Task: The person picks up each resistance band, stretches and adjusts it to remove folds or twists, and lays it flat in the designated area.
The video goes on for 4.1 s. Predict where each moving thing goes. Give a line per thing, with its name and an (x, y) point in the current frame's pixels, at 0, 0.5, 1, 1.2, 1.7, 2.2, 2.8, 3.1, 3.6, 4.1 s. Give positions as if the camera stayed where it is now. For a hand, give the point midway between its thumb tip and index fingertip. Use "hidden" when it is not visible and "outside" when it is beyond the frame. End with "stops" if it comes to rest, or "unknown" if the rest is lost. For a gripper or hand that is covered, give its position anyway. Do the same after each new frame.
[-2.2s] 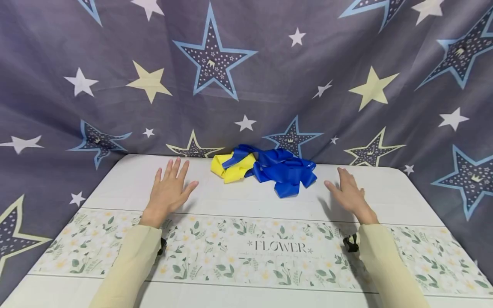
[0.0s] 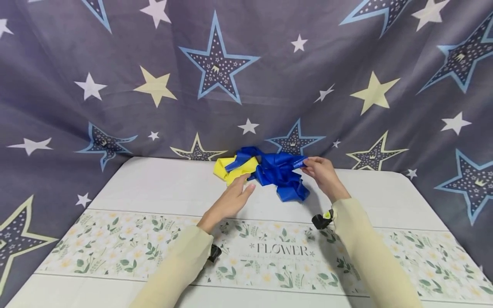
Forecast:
blue resistance band: (290, 165) (284, 164) (279, 175) (278, 184) (276, 203) (278, 194) (281, 180) (283, 183) (282, 186) (287, 187)
left hand: (246, 178) (262, 176) (266, 179) (267, 185) (267, 197) (268, 190) (267, 193) (265, 199) (268, 204) (269, 220)
right hand: (299, 160) (291, 159) (283, 177) (280, 188) (277, 208) (280, 192) (281, 165) (279, 162) (281, 160) (288, 157)

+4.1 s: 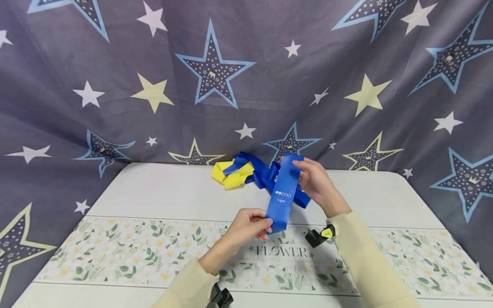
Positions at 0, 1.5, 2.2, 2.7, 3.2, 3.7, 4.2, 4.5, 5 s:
blue resistance band: (284, 189) (271, 187) (270, 180) (267, 181) (255, 172) (261, 163) (261, 175) (270, 171) (264, 183)
left hand: (267, 222) (276, 153) (275, 146) (280, 141) (263, 117) (260, 121) (262, 132) (262, 152) (252, 196)
right hand: (285, 159) (272, 203) (257, 198) (256, 209) (250, 228) (253, 217) (257, 192) (262, 178) (273, 169)

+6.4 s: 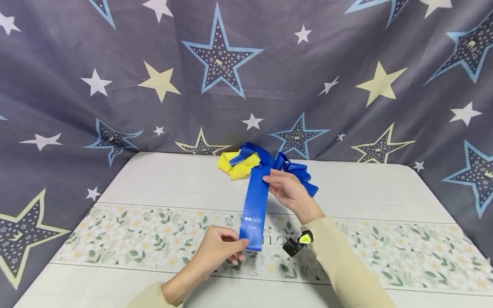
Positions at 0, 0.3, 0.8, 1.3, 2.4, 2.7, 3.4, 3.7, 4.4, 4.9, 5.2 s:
blue resistance band: (256, 205) (250, 213) (227, 230) (200, 233) (180, 233) (183, 232) (188, 217) (188, 218) (192, 222) stops
left hand: (243, 244) (232, 254) (208, 278) (187, 290) (162, 291) (164, 292) (170, 275) (167, 273) (164, 266) (180, 235) (197, 219)
right hand: (264, 173) (258, 174) (244, 177) (224, 183) (212, 185) (209, 184) (212, 176) (218, 177) (229, 181) (248, 182) (268, 181)

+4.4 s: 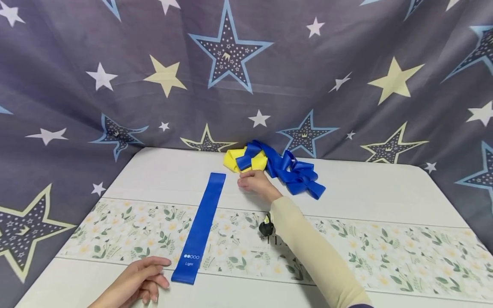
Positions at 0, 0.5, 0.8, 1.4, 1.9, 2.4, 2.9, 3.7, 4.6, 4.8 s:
blue resistance band: (309, 183) (309, 183) (309, 183) (309, 183) (308, 184) (311, 184) (306, 187) (302, 178) (286, 162) (284, 161)
blue resistance band: (297, 182) (297, 182) (297, 182) (297, 182) (297, 182) (297, 182) (297, 182) hidden (298, 173) (300, 167)
left hand: (169, 264) (184, 233) (202, 217) (225, 204) (248, 198) (266, 197) (285, 198) (294, 178) (292, 130) (291, 124)
right hand: (235, 179) (254, 180) (274, 179) (310, 184) (310, 193) (315, 180) (307, 185) (300, 181) (293, 175) (291, 174)

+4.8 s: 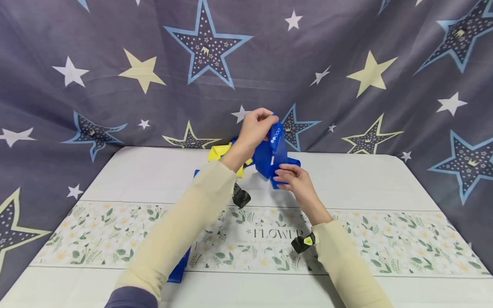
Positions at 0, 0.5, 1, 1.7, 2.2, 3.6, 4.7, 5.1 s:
blue resistance band: (266, 156) (265, 156) (261, 167) (268, 173) (269, 166) (268, 150) (269, 156) (273, 172)
blue resistance band: (280, 161) (279, 173) (275, 154) (265, 175) stops
left hand: (272, 119) (271, 115) (264, 124) (262, 153) (252, 159) (263, 125) (259, 133) (248, 175)
right hand: (275, 168) (273, 149) (263, 170) (272, 163) (273, 157) (261, 176) (266, 168) (287, 161)

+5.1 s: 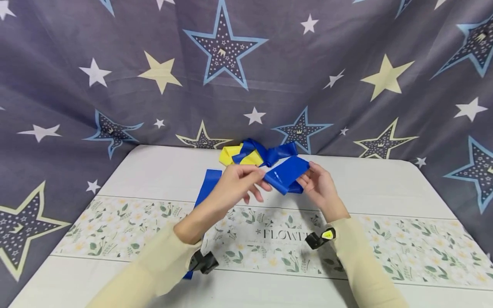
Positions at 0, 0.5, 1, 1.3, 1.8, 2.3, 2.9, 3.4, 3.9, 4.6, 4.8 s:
blue resistance band: (287, 173) (285, 185) (265, 196) (250, 202) (230, 218) (225, 224) stops
left hand: (263, 176) (254, 210) (241, 235) (227, 238) (213, 262) (209, 271) (207, 265) (204, 259) (200, 250) (219, 208) (226, 203)
right hand: (300, 162) (297, 161) (274, 167) (258, 173) (237, 177) (230, 182) (235, 174) (233, 173) (244, 173) (253, 174) (257, 176)

